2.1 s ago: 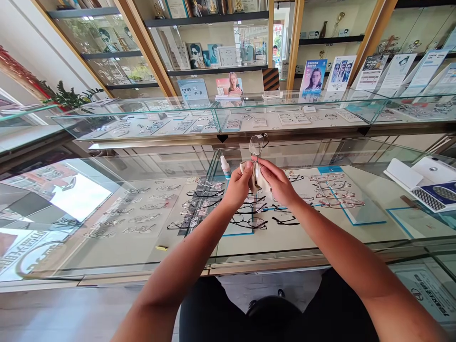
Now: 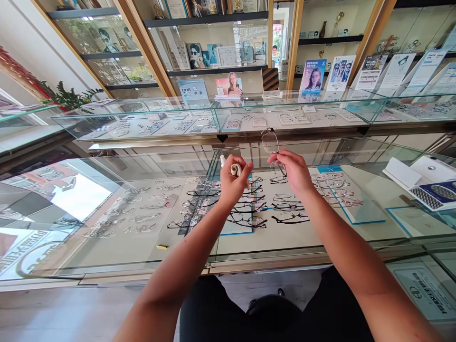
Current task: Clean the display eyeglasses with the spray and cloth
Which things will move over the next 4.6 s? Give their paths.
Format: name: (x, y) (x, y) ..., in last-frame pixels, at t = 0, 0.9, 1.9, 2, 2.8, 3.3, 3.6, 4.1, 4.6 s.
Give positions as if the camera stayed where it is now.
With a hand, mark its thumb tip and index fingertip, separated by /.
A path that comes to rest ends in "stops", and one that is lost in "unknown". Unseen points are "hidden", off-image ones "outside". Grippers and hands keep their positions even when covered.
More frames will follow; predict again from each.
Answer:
black half-rim eyeglasses: (275, 154) (263, 168) (257, 160) (254, 159) (251, 109) (247, 85) (247, 87) (255, 89) (254, 87)
beige cleaning cloth: (236, 170) (244, 175) (235, 171) (230, 169) (211, 137) (195, 126) (199, 129) (206, 132) (207, 133)
left hand: (253, 161)/(245, 169) (264, 173)/(251, 152) (253, 165)/(235, 148) (247, 161)/(229, 147) (238, 122)/(200, 94) (230, 107)/(183, 65) (231, 111)/(187, 76) (234, 113)/(198, 79) (235, 112)/(198, 79)
right hand: (276, 155)/(271, 162) (268, 168)/(268, 180) (267, 167)/(270, 155) (264, 169)/(272, 151) (272, 126)/(287, 95) (282, 105)/(296, 59) (275, 107)/(292, 58) (280, 107)/(293, 62) (278, 107)/(289, 63)

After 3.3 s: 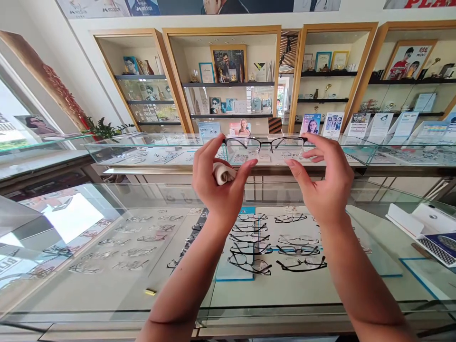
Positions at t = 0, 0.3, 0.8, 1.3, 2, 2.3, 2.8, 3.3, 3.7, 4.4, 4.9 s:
right hand: (291, 162)/(301, 135) (286, 163)/(298, 135) (289, 161)/(298, 134) (288, 161)/(295, 134) (285, 162)/(291, 137) (287, 161)/(297, 133) (288, 162)/(300, 133) (289, 163)/(303, 132) (290, 162)/(302, 130) (290, 162)/(301, 131) (285, 162)/(296, 133)

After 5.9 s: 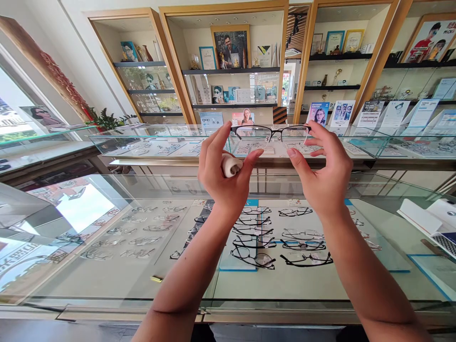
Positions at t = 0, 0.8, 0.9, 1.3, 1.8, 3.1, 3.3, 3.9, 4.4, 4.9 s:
black half-rim eyeglasses: (273, 135) (273, 136) (274, 136) (273, 133) (271, 131) (268, 136) (268, 136) (267, 136) (264, 132) (264, 132)
beige cleaning cloth: (232, 165) (233, 166) (233, 166) (230, 163) (229, 160) (228, 162) (230, 164) (229, 164) (224, 157) (224, 158)
left hand: (255, 150)/(232, 124) (258, 152)/(232, 124) (257, 152)/(233, 124) (253, 150)/(231, 123) (249, 147)/(232, 118) (251, 147)/(231, 126) (254, 148)/(231, 127) (252, 148)/(228, 123) (248, 147)/(225, 123) (246, 147)/(223, 123)
right hand: (291, 152)/(305, 122) (290, 152)/(302, 123) (290, 152)/(303, 122) (292, 152)/(306, 121) (297, 151)/(309, 117) (296, 152)/(304, 118) (294, 151)/(301, 121) (294, 153)/(300, 123) (307, 151)/(304, 124) (307, 150)/(305, 125)

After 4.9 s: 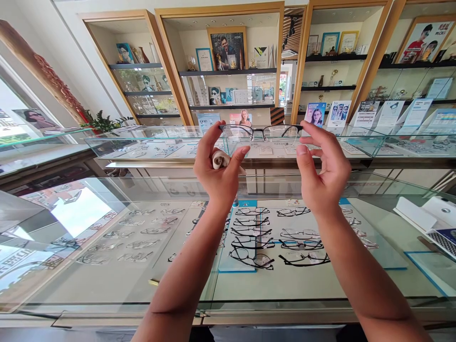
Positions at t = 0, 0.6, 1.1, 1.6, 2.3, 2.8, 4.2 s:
black half-rim eyeglasses: (259, 133) (265, 137) (268, 139) (272, 142) (273, 143) (272, 143) (280, 161)
beige cleaning cloth: (220, 160) (225, 165) (226, 163) (229, 162) (233, 162) (230, 162) (244, 167)
left hand: (242, 148)/(219, 124) (246, 151)/(222, 127) (253, 152)/(227, 126) (254, 152)/(233, 127) (261, 153)/(239, 130) (259, 154)/(234, 128) (278, 176)/(258, 145)
right hand: (301, 151)/(300, 125) (306, 144)/(298, 127) (312, 140)/(305, 132) (316, 139)/(304, 136) (315, 136)/(305, 134) (311, 136)/(302, 135) (288, 160)/(287, 165)

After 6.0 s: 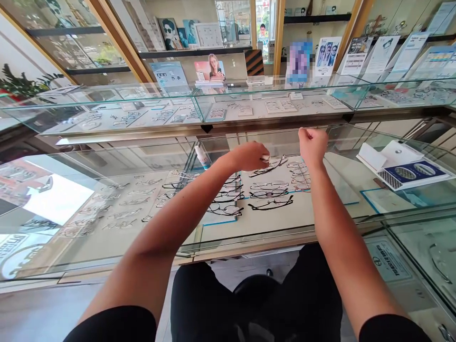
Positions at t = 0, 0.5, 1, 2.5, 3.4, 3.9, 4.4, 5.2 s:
black half-rim eyeglasses: (268, 167) (266, 176) (266, 176) hidden hidden hidden hidden hidden
thin dark-framed eyeglasses: hidden hidden (265, 166) (239, 159) (240, 157) (242, 160) (242, 154) (250, 161)
beige cleaning cloth: (265, 158) hidden hidden (171, 161) (187, 154) (186, 158) (182, 159) (181, 164)
left hand: (266, 165)/(263, 167) (264, 174)/(262, 175) (263, 168)/(260, 167) (240, 160)/(241, 164) (237, 161)/(238, 168) (241, 163)/(241, 170) (237, 159)/(238, 165) (243, 164)/(244, 169)
right hand: (300, 128)/(310, 142) (291, 135)/(298, 145) (292, 133)/(302, 143) (237, 169)/(245, 173) (260, 153)/(268, 146) (254, 158)/(263, 144) (262, 160)/(260, 139) (238, 173)/(232, 159)

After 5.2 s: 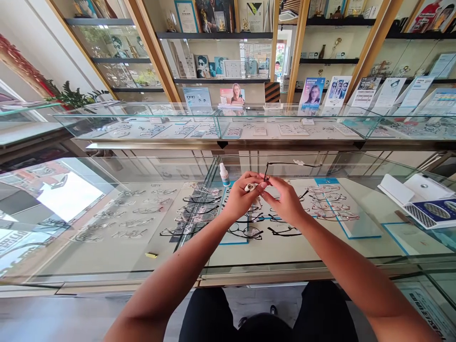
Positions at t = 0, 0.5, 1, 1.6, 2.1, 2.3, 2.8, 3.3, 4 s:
thin dark-framed eyeglasses: (274, 181) (283, 171) (284, 171) (286, 169) (284, 170) (283, 170) (281, 171) (279, 172) (274, 174)
beige cleaning cloth: (250, 188) (242, 186) (244, 200) (237, 208) stops
small white spray bottle: (224, 174) (224, 174) (224, 174) (222, 171) (224, 169) (226, 161) (230, 163) (233, 176) (242, 180)
left hand: (269, 184)/(267, 188) (244, 178)/(247, 171) (255, 180)/(245, 188) (227, 171)/(218, 163) (228, 173)/(225, 172) (231, 165)/(228, 162) (233, 163)/(234, 157) (217, 151)/(235, 178) (234, 163)/(247, 184)
right hand: (260, 191)/(256, 177) (273, 177)/(267, 170) (275, 176)/(268, 169) (278, 174)/(271, 172) (276, 176)/(267, 174) (275, 176)/(267, 175) (273, 178)/(265, 177) (271, 180)/(264, 184) (270, 180)/(264, 191)

